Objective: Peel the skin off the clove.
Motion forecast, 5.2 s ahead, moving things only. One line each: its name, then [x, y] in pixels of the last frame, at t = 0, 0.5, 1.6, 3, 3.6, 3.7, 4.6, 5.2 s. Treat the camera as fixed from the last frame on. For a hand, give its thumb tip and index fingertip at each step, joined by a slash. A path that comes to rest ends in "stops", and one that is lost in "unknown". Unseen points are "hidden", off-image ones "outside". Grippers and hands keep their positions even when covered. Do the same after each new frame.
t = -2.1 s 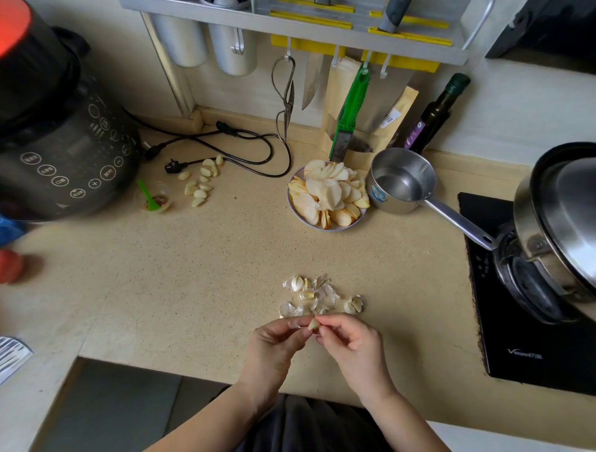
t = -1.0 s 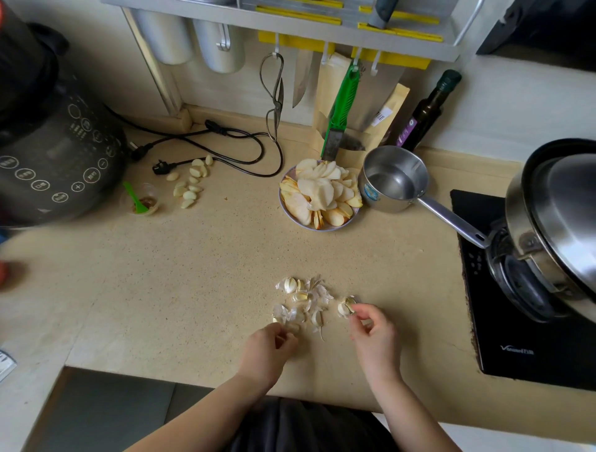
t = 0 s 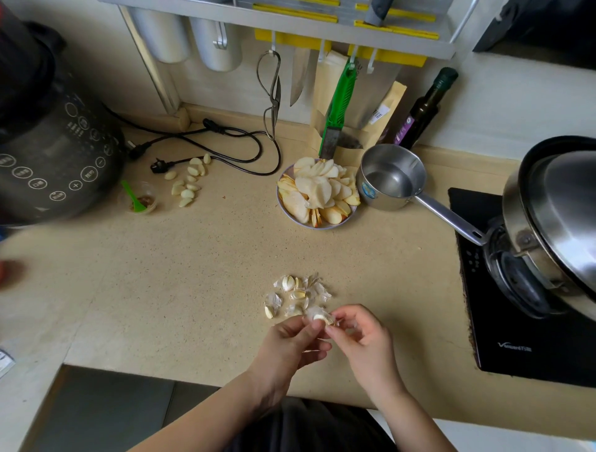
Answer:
garlic clove with papery white skin: [322, 318] [316, 313] hidden [314, 320] [314, 323] [316, 322] [310, 321] [313, 314]
left hand: [322, 323]/[328, 331] [311, 310]/[317, 324] [307, 307]/[315, 317] [308, 314]/[315, 322] [307, 319]/[309, 324] [311, 320]/[311, 323] [307, 325]/[314, 314] [308, 323]/[312, 316]
right hand: [325, 329]/[329, 321] [315, 326]/[323, 323] [318, 312]/[321, 323] [319, 330]/[314, 324] [326, 332]/[328, 335] [330, 324]/[332, 325] [315, 327]/[311, 319] [316, 331]/[319, 334]

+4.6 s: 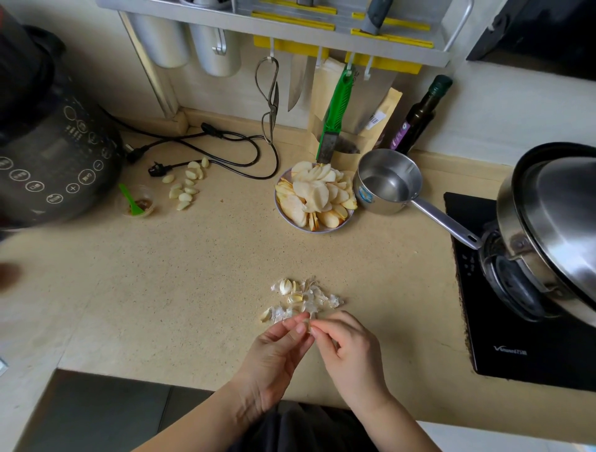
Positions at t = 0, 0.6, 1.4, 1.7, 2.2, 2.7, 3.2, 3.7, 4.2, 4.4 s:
garlic clove with papery white skin: [307, 324] [311, 317] [312, 329] [303, 317] [301, 315] [310, 325] [302, 314] [302, 312] [306, 316] [309, 320]
left hand: [304, 329]/[311, 317] [306, 327]/[310, 319] [307, 336]/[314, 322] [302, 330]/[303, 311] [303, 327]/[301, 310] [308, 335]/[309, 320] [303, 323]/[303, 309] [302, 323]/[303, 309] [306, 324]/[309, 310] [308, 329]/[313, 316]
right hand: [313, 330]/[309, 322] [314, 334]/[317, 338] [333, 311]/[333, 311] [325, 312]/[323, 306] [310, 328]/[314, 332] [336, 320]/[339, 323] [309, 325]/[305, 318] [313, 324]/[308, 319] [320, 330]/[320, 333] [323, 326]/[326, 330]

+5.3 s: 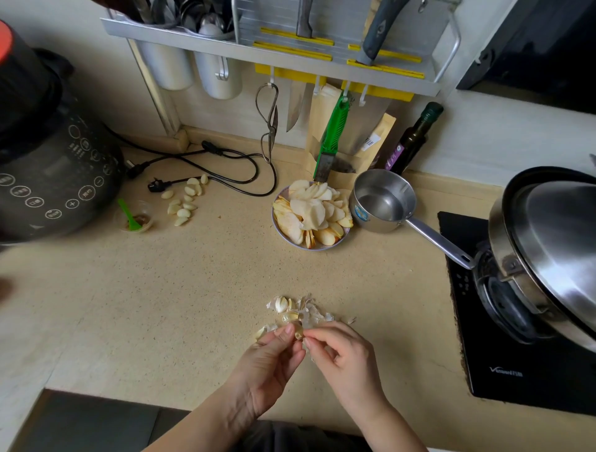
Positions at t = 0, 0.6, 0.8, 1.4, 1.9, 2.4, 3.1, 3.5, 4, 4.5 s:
garlic clove with papery white skin: [298, 331] [298, 334] [302, 336] [317, 324] [321, 301] [319, 328] [315, 326] [312, 323] [318, 314] [321, 315]
left hand: [296, 331]/[301, 330] [300, 336]/[302, 333] [304, 334]/[306, 335] [315, 328]/[322, 321] [321, 306]/[322, 300] [317, 332]/[325, 317] [316, 331]/[322, 316] [312, 331]/[316, 310] [320, 324]/[323, 305] [325, 326]/[325, 313]
right hand: [308, 338]/[304, 332] [309, 343]/[314, 354] [315, 342]/[321, 358] [337, 327]/[334, 318] [331, 312]/[329, 310] [339, 322]/[343, 326] [320, 333]/[320, 327] [321, 331]/[319, 324] [329, 327]/[335, 333] [325, 313]/[321, 303]

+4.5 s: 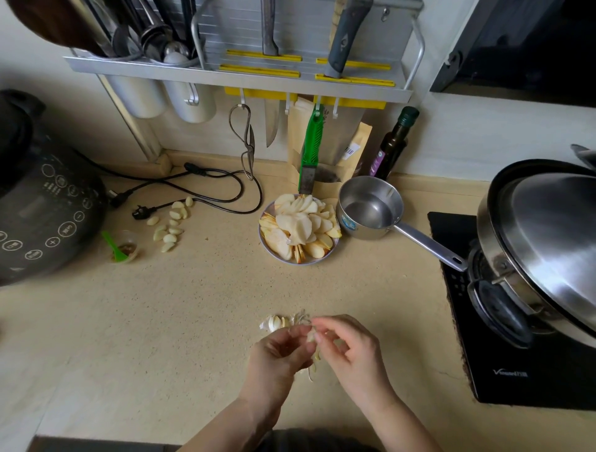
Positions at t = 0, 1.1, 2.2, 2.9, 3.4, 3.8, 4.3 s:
garlic clove with papery white skin: [312, 336] [304, 341] [300, 330] [307, 337] [305, 328] stops
left hand: [316, 346]/[316, 333] [300, 342]/[304, 334] [306, 341]/[309, 323] [317, 353]/[309, 329] [309, 341]/[308, 327] [308, 344]/[309, 332] [299, 338]/[313, 324]
right hand: [315, 334]/[311, 322] [314, 351]/[319, 354] [315, 325]/[312, 334] [321, 329]/[315, 328] [317, 332]/[310, 323] [319, 335]/[316, 335] [337, 331]/[324, 315]

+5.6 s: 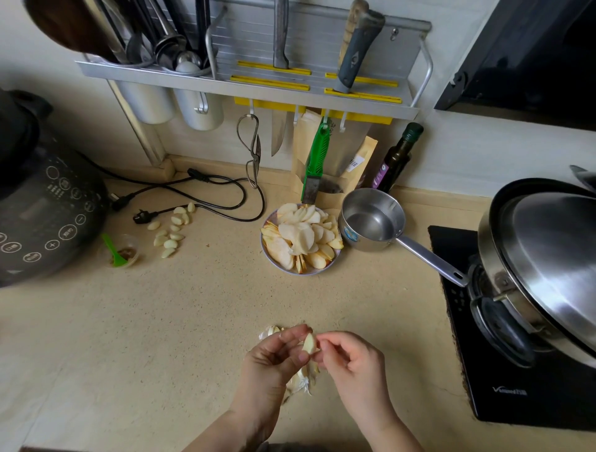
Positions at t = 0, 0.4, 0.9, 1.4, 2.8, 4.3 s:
left hand: [308, 359]/[309, 333] [312, 358]/[306, 326] [301, 350]/[302, 327] [303, 352]/[308, 334] [309, 345]/[311, 336] [306, 345]/[308, 326]
right hand: [324, 345]/[315, 340] [308, 350]/[307, 343] [316, 346]/[310, 340] [312, 354]/[315, 358] [316, 344]/[312, 331] [314, 342]/[316, 335]

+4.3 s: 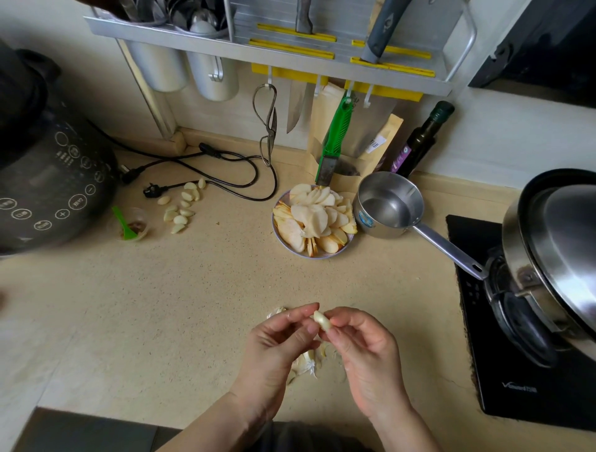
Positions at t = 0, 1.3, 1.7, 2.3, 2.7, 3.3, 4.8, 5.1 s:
left hand: [318, 330]/[320, 311] [313, 321]/[314, 317] [314, 321]/[316, 315] [316, 319]/[316, 319] [320, 319]/[317, 319] [312, 318]/[315, 321] [314, 319]/[316, 324] [306, 322]/[309, 328]

